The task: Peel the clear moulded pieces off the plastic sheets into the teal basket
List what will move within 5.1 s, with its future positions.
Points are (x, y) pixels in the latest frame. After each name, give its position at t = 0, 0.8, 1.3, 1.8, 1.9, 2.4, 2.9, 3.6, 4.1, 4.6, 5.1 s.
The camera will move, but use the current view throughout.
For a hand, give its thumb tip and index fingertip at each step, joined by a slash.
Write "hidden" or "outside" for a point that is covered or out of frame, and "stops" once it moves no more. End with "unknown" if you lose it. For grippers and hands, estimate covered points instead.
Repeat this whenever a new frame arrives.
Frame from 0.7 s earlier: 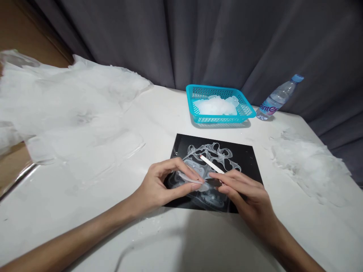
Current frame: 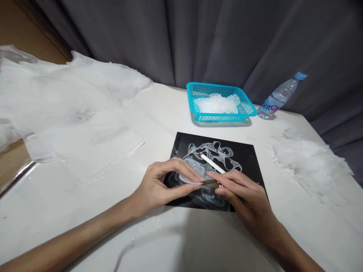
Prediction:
pink thread snips: (217, 185) (217, 184) (217, 184) (216, 183) (216, 183) (216, 183) (216, 183) (222, 178) (248, 153) (252, 156) (257, 160)
clear moulded plastic piece: (192, 181) (192, 181) (191, 181) (192, 181) (192, 181) (192, 181) (192, 181) (193, 181) (193, 191) (248, 152) hidden
left hand: (198, 188)/(198, 184) (200, 190)/(198, 186) (199, 189)/(198, 184) (199, 186)/(198, 183) (199, 186)/(198, 183) (198, 187)/(197, 182) (199, 186)/(198, 181) (201, 186)/(198, 183) (204, 192)/(202, 186) (216, 169)/(212, 163) (216, 178)/(213, 162)
right hand: (219, 189)/(207, 174) (221, 187)/(207, 180) (221, 188)/(208, 175) (220, 188)/(207, 177) (219, 187)/(207, 177) (219, 188)/(206, 178) (219, 188)/(207, 176) (225, 181)/(212, 174) (244, 152)/(242, 145) (269, 152)/(261, 152) (272, 149)/(271, 146)

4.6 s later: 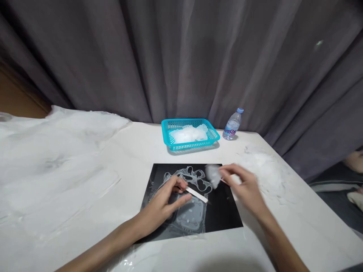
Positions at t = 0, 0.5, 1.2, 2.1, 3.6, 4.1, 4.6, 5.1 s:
flat white blade tool: (196, 194) (196, 194) (184, 177) (187, 179) (225, 211) (223, 214) (226, 217) (222, 221)
stringy clear plastic sheet remnant: (187, 184) (187, 184) (177, 180) (175, 181) (181, 181) stops
left hand: (190, 195)/(187, 190) (193, 205)/(191, 189) (188, 231)/(195, 217) (188, 240)/(198, 215) (189, 247)/(202, 210) stops
right hand: (226, 172)/(223, 173) (232, 169)/(233, 166) (191, 180)/(188, 174) (192, 177)/(189, 178) (204, 211)/(202, 213) (203, 212)/(198, 213) (207, 213)/(203, 214) (203, 211)/(197, 206)

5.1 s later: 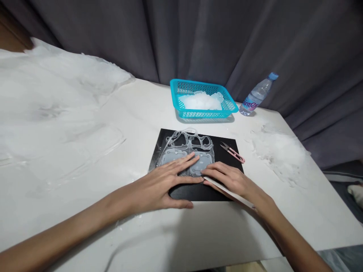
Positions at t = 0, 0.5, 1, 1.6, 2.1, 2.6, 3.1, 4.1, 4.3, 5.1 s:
flat white blade tool: (229, 193) (244, 134) (248, 171) (214, 179) (213, 157) (222, 181) (227, 177) (228, 177) (252, 154) (221, 172)
clear moulded plastic piece: (201, 164) (220, 123) (181, 176) (184, 173) (204, 193) (185, 166) (186, 166) (188, 167) (226, 136) hidden
left hand: (192, 208)/(206, 180) (190, 207)/(204, 180) (191, 159)/(191, 158) (193, 170)/(187, 167) (196, 183)/(193, 191) (194, 157)/(194, 162) (191, 155)/(195, 162) (195, 165)/(195, 164) (186, 168)/(189, 160) (183, 198)/(193, 172)
right hand: (208, 181)/(202, 176) (229, 126)/(223, 126) (213, 162)/(199, 150) (197, 165)/(197, 167) (211, 146)/(211, 152) (197, 165)/(200, 168) (197, 164)/(201, 169) (197, 163)/(200, 168) (240, 137)/(240, 141) (200, 169)/(197, 169)

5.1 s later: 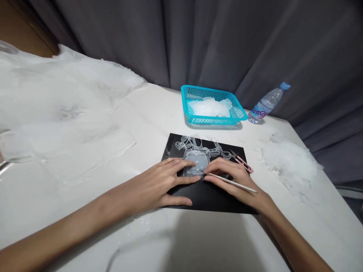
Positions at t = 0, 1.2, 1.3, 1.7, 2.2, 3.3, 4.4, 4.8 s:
flat white blade tool: (231, 182) (230, 184) (230, 185) (232, 185) (230, 187) (229, 185) (215, 182) (219, 162)
clear moulded plastic piece: (196, 162) (196, 162) (196, 162) (196, 162) (196, 162) (194, 158) (193, 184) (200, 185)
stringy clear plastic sheet remnant: (201, 150) (201, 150) (201, 150) (201, 150) (201, 150) (199, 152) (204, 152) (201, 157)
left hand: (191, 205)/(202, 179) (190, 208)/(204, 179) (190, 207)/(204, 179) (188, 208)/(202, 178) (189, 208)/(203, 178) (194, 171)/(188, 179) (199, 173)/(196, 177) (196, 188)/(195, 193)
right hand: (210, 177)/(207, 176) (210, 181)/(204, 182) (209, 182)/(203, 183) (211, 180)/(206, 182) (210, 182)/(203, 183) (216, 154)/(209, 156) (200, 167)/(198, 172) (217, 152)/(216, 158)

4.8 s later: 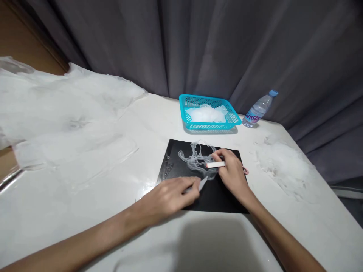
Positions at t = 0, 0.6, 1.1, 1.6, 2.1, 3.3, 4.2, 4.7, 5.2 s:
flat white blade tool: (216, 165) (225, 190) (232, 179) (232, 179) (232, 180) (303, 151) (244, 160) (244, 157) (220, 173)
clear moulded plastic piece: (199, 185) (192, 179) (196, 178) (196, 179) (196, 179) (191, 154) hidden hidden hidden
stringy clear plastic sheet remnant: (200, 160) (210, 154) (210, 154) (210, 154) (210, 154) (210, 154) hidden hidden hidden
left hand: (195, 188)/(194, 194) (189, 161)/(199, 167) (185, 156)/(204, 166) (184, 153)/(205, 167) (173, 149)/(207, 169) (179, 134)/(195, 144) (203, 126)/(192, 114) (142, 126)/(127, 124) (120, 105)/(115, 119)
right hand: (214, 155)/(213, 161) (207, 171)/(206, 172) (210, 168)/(210, 174) (210, 168)/(210, 173) (212, 168)/(209, 172) (300, 148)/(301, 149) (243, 153)/(239, 153) (244, 147)/(237, 143) (221, 159)/(214, 156)

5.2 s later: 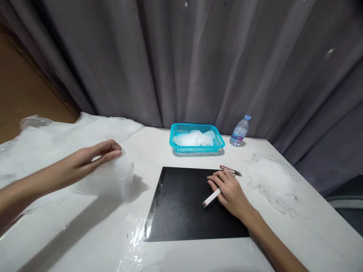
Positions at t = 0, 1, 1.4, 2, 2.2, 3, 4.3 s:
flat white blade tool: (212, 197) (224, 166) (225, 168) (244, 168) (223, 185) (221, 181) (207, 198)
clear plastic sheet of moulded pieces: (105, 176) (190, 202) (192, 168) (200, 201) (200, 203) (198, 206) (198, 206)
left hand: (124, 149)/(120, 158) (184, 189)/(181, 176) (185, 182)/(181, 184) (197, 222)/(203, 191) (201, 238)/(204, 202) (193, 191)/(197, 179) (190, 201)/(191, 183)
right hand: (211, 182)/(206, 180) (222, 173)/(220, 175) (222, 169)/(217, 165) (238, 172)/(231, 168) (220, 184)/(217, 175) (202, 181)/(200, 186) (194, 194)/(189, 196)

